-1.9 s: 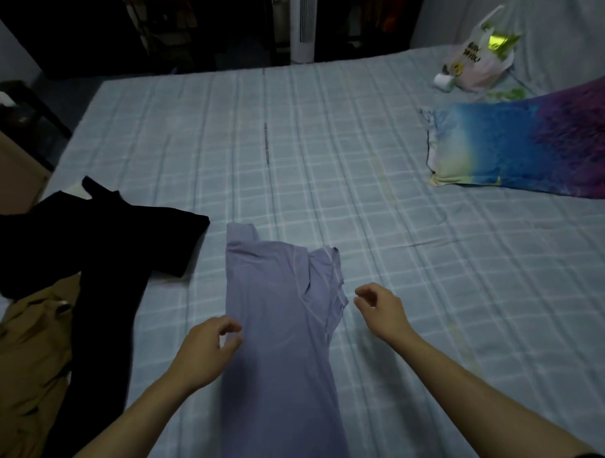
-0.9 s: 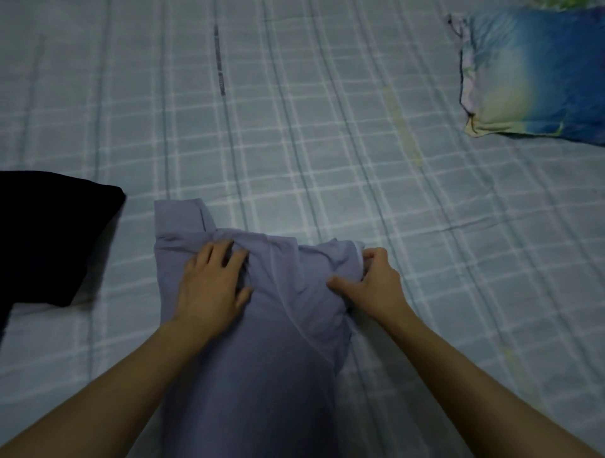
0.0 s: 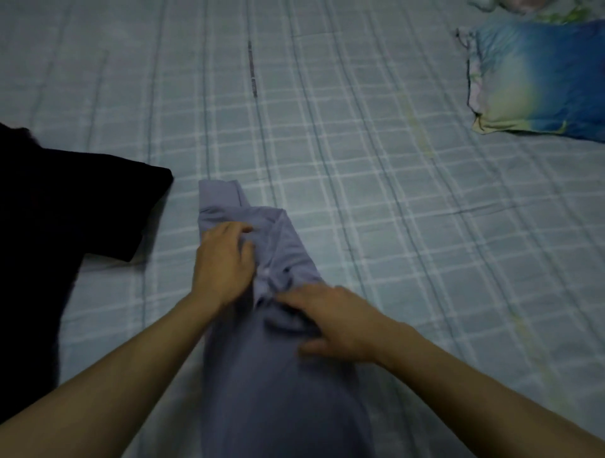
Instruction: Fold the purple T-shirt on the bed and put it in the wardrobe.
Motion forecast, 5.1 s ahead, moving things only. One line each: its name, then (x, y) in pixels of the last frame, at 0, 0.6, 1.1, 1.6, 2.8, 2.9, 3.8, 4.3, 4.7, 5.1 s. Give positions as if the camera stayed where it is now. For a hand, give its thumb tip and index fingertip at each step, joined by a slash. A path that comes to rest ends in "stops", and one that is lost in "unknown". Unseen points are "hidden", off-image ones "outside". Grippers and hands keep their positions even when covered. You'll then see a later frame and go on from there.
purple T-shirt: (279, 354) (266, 340) (264, 321) (259, 382) outside outside outside outside outside outside
left hand: (247, 243)/(247, 234) (214, 244)/(212, 237) (216, 228)/(207, 220) (183, 252)/(172, 231) outside outside (226, 429)/(225, 413) (238, 442)/(223, 426) (208, 416)/(209, 412) outside
right hand: (297, 337)/(282, 299) (285, 304)/(305, 307) (274, 248)/(281, 237) (285, 273)/(284, 256) outside outside (338, 405)/(337, 386) (344, 420)/(349, 389) (357, 377)/(356, 374) outside

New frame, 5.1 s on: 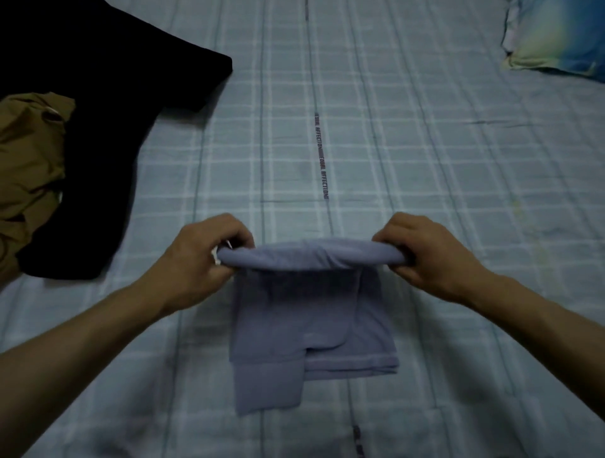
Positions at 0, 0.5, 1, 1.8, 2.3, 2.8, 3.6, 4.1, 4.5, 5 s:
purple T-shirt: (310, 307) (307, 334) (303, 336) (311, 333) (313, 338) outside hidden hidden hidden hidden
left hand: (237, 256)/(247, 251) (243, 386)/(249, 373) (285, 326)/(279, 282) (272, 300)/(267, 272) (266, 298)/(264, 288) unknown
right hand: (390, 262)/(377, 246) (367, 390)/(363, 363) (310, 338)/(316, 289) (346, 300)/(348, 270) (350, 297)/(359, 288) (215, 99)/(178, 60) unknown

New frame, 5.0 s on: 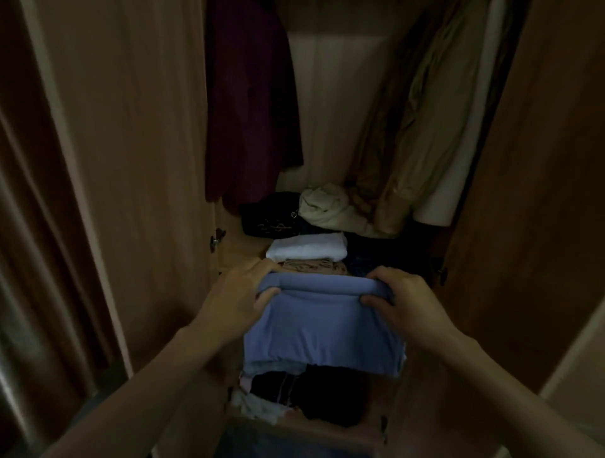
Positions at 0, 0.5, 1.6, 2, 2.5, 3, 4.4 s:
purple T-shirt: (323, 323) (317, 256) (309, 241) (309, 246) (310, 246) (311, 238) (311, 238)
left hand: (280, 287)/(280, 279) (285, 235)/(283, 233) (293, 218)/(293, 211) (303, 237)/(303, 227) (303, 232)/(301, 235) (306, 231)/(303, 232) (387, 367)/(401, 344)
right hand: (362, 297)/(368, 290) (340, 240)/(344, 233) (328, 220)/(331, 214) (315, 230)/(322, 232) (318, 241)/(323, 235) (323, 234)/(327, 227) (404, 409)/(431, 389)

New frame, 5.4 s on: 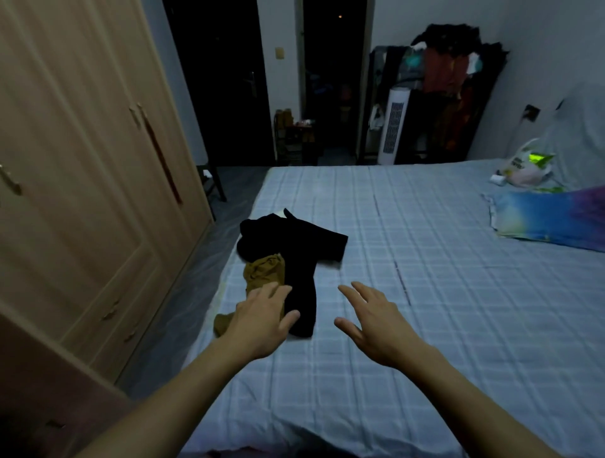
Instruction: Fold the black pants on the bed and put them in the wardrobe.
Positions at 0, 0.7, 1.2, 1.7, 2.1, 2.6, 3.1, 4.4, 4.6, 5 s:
black pants with white lettering: (296, 246) (296, 246) (296, 246) (296, 246) (296, 246) (297, 249) (300, 245) (435, 305) (439, 343) (425, 376)
left hand: (296, 309)/(288, 284) (250, 253)/(248, 248) (247, 263)/(245, 263) (254, 248)/(252, 249) (264, 240)/(262, 238) (271, 252)/(266, 247) (275, 230)/(273, 225) (434, 209)/(440, 205) (458, 247)/(461, 238) (414, 279)/(413, 272)
right hand: (335, 316)/(340, 282) (287, 247)/(292, 232) (277, 254)/(282, 245) (284, 246)/(287, 240) (295, 242)/(298, 229) (308, 237)/(303, 227) (311, 210)/(309, 201) (553, 248)/(544, 235) (558, 274)/(559, 258) (501, 301)/(504, 293)

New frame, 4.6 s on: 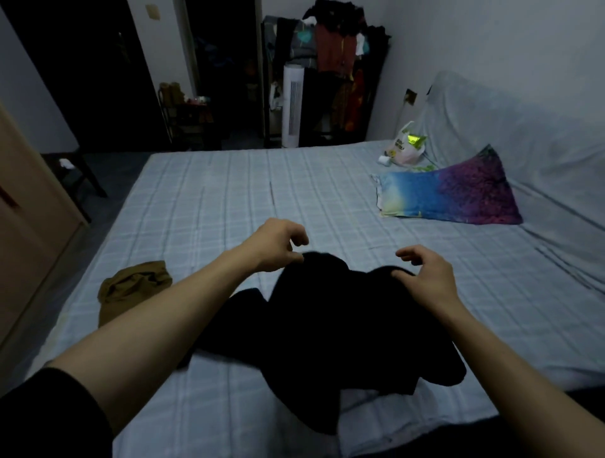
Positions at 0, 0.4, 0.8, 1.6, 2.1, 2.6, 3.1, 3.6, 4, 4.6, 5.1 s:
black pants with white lettering: (326, 335) (319, 368) (319, 368) (309, 341) (312, 278) (332, 276) (313, 303) (311, 337) (295, 352) (295, 352) (289, 350)
left hand: (297, 255)/(301, 243) (255, 297)/(256, 288) (253, 355)/(254, 350) (256, 317)/(256, 300) (262, 195)/(262, 191) (251, 93)/(253, 89) (313, 152)/(316, 152) (302, 215)/(303, 216) (281, 250)/(282, 251) (242, 296)/(242, 296) (251, 304)/(245, 298)
right hand: (394, 272)/(395, 255) (350, 305)/(354, 294) (298, 378)/(297, 353) (323, 268)/(314, 260) (332, 143)/(329, 140) (363, 179)/(358, 177) (329, 182)/(329, 179) (384, 261)/(380, 254) (322, 265)/(327, 259) (276, 313)/(288, 300) (286, 288)/(286, 291)

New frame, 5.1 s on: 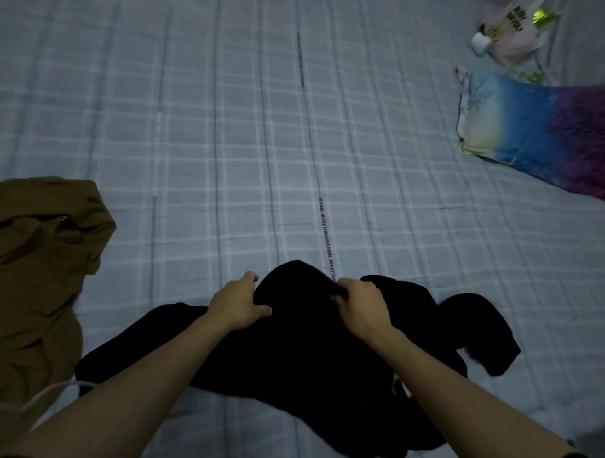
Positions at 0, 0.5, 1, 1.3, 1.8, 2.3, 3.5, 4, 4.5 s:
black pants with white lettering: (312, 354) (356, 306) (591, 404) hidden hidden hidden hidden hidden hidden
left hand: (272, 309)/(257, 284) (324, 176)/(318, 180) unknown
right hand: (338, 294)/(338, 299) (452, 197)/(450, 203) unknown

